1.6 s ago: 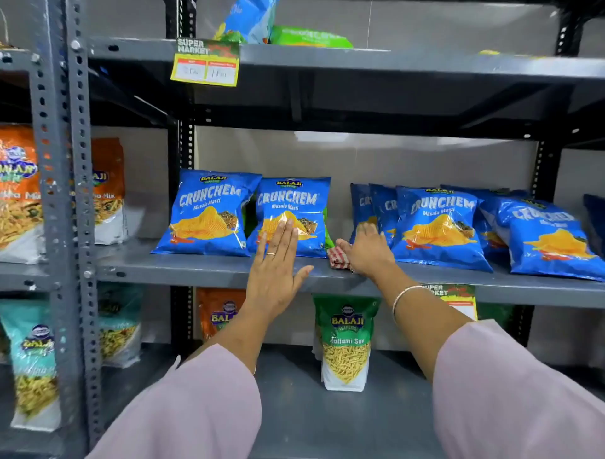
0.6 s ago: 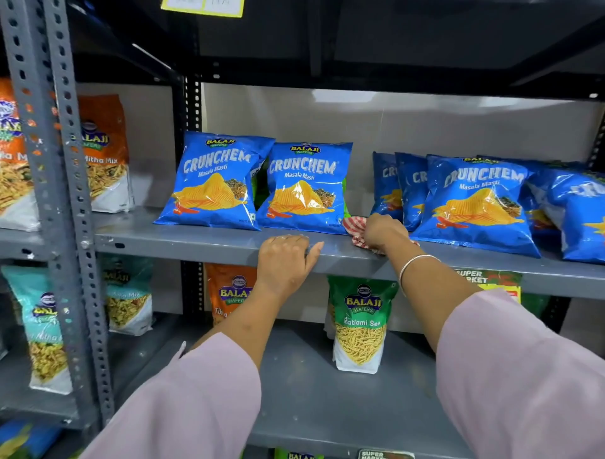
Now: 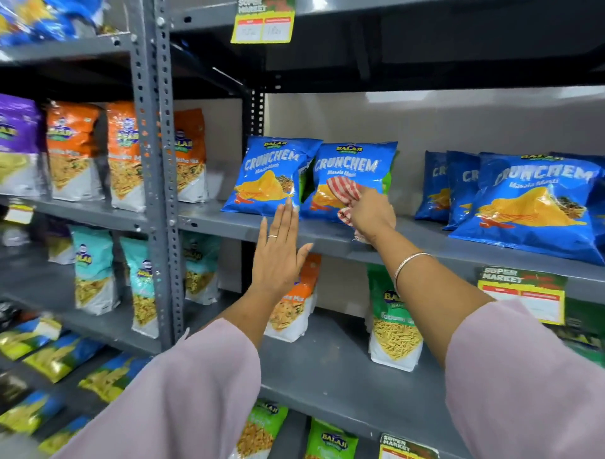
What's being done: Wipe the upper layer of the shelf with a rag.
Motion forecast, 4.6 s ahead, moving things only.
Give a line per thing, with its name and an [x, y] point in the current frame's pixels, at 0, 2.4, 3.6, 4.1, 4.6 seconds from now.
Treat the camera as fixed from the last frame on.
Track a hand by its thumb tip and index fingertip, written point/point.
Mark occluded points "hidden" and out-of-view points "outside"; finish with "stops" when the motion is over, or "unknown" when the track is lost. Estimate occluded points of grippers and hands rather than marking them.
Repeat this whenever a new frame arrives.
red and white checked rag: [347, 199] [234, 324] [235, 329] [233, 315] [233, 321]
left hand: [308, 241]/[290, 213] [189, 255]/[172, 230] [197, 257]/[176, 228] [197, 259]/[181, 226] [196, 261]/[176, 230]
right hand: [357, 203]/[358, 195] [222, 310]/[231, 301] [230, 328]/[236, 322] [228, 316]/[237, 301] [222, 308]/[228, 303]

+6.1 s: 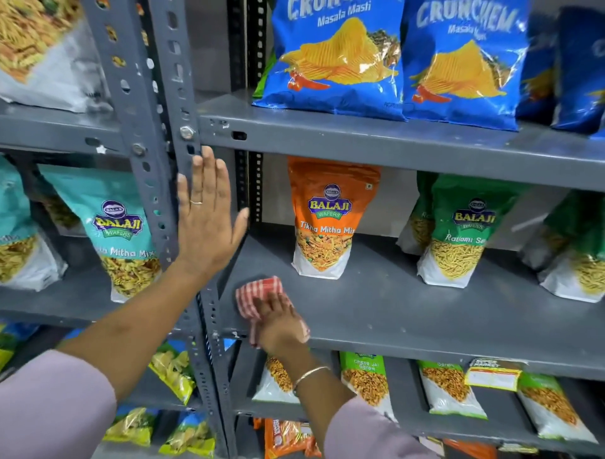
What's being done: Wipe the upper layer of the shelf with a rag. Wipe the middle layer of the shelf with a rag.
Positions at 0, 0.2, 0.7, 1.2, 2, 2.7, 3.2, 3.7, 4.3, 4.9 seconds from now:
red and white checked rag: [265, 303] [318, 303] [421, 306] [396, 287] [366, 248] [430, 300] [428, 336] [398, 279] [382, 248] [374, 282]
left hand: [242, 200]/[213, 154] [288, 230]/[269, 183] [368, 313]/[344, 288] [358, 329]/[338, 319] [355, 329]/[339, 314] stops
right hand: [259, 316]/[262, 291] [316, 320]/[321, 287] [414, 315]/[419, 294] [388, 288]/[400, 274] [359, 252]/[361, 242] [420, 298]/[404, 287] [417, 328]/[400, 320] [389, 285]/[397, 264] [366, 260]/[372, 239] [382, 297]/[366, 270]

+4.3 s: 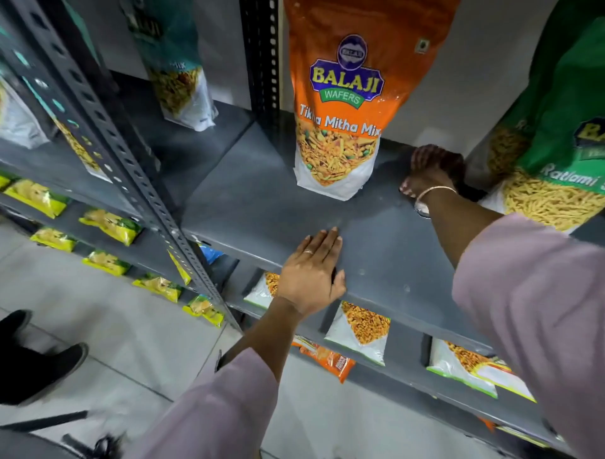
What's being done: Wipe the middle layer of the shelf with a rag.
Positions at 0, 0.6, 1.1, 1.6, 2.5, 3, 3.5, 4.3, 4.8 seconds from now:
red and white checked rag: [433, 172] [395, 216] [416, 267] [440, 268] outside outside [595, 218] outside outside
left hand: [337, 269]/[331, 246] [336, 272]/[330, 250] [334, 271]/[326, 255] [334, 269]/[323, 251] outside/[514, 299] [573, 335]/[506, 317] [577, 333]/[511, 310] [542, 349]/[505, 322] [560, 347]/[515, 303]
right hand: [401, 184]/[423, 157] [398, 238]/[388, 197] [407, 278]/[411, 246] [428, 281]/[441, 239] outside [604, 259]/outside [572, 223]/[579, 190] outside outside

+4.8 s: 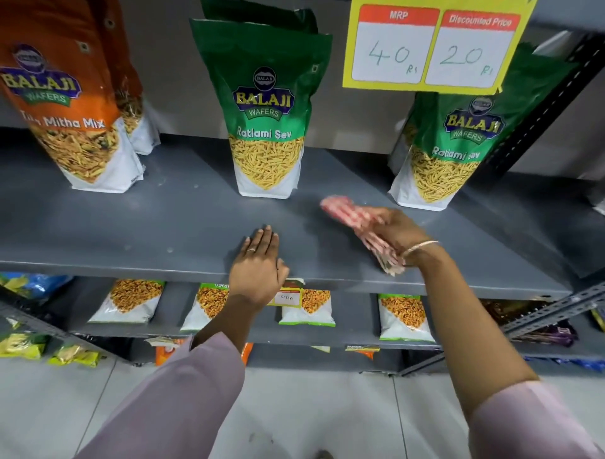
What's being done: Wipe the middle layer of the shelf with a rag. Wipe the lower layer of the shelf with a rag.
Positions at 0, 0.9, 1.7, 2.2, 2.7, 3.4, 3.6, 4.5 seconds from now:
red and white checked rag: [362, 230] [346, 172] [329, 181] [431, 228] [439, 242] [487, 239] [482, 229] [491, 211]
left hand: [280, 257]/[271, 238] [286, 259]/[273, 247] [288, 260]/[272, 248] [287, 262]/[270, 255] [295, 250]/[268, 253] [478, 264]/[427, 261] [472, 269]/[424, 262] [470, 270]/[429, 259]
right hand: [364, 225]/[351, 210] [331, 180]/[340, 154] [311, 182]/[313, 168] [421, 250]/[426, 232] [415, 264]/[439, 218] [487, 254]/[486, 218] [476, 246]/[474, 210] [478, 216]/[485, 192]

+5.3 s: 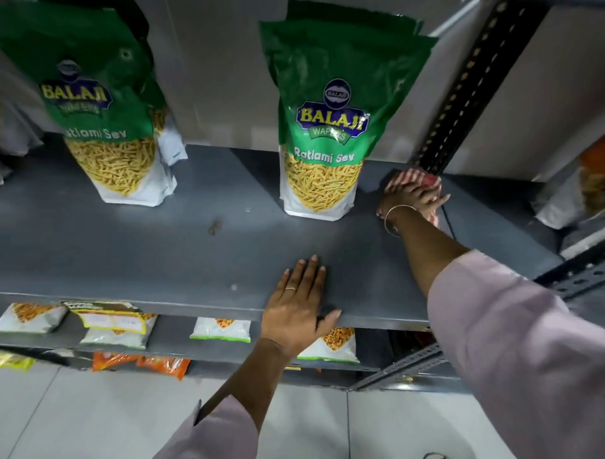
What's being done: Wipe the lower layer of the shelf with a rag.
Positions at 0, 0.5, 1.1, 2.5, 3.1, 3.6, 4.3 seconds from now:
red and white checked rag: [414, 192] [444, 262] [455, 271] [403, 202] [385, 209] [385, 323] [347, 299]
left hand: [337, 291]/[314, 275] [338, 294]/[313, 281] [342, 300]/[313, 277] [328, 302]/[310, 271] [330, 303]/[311, 270] [330, 284]/[309, 280] [341, 298]/[339, 296]
right hand: [379, 196]/[411, 186] [387, 268]/[397, 264] [447, 286]/[438, 249] [388, 204]/[394, 182] [379, 224]/[363, 196] [397, 326]/[379, 296] [349, 290]/[362, 297]

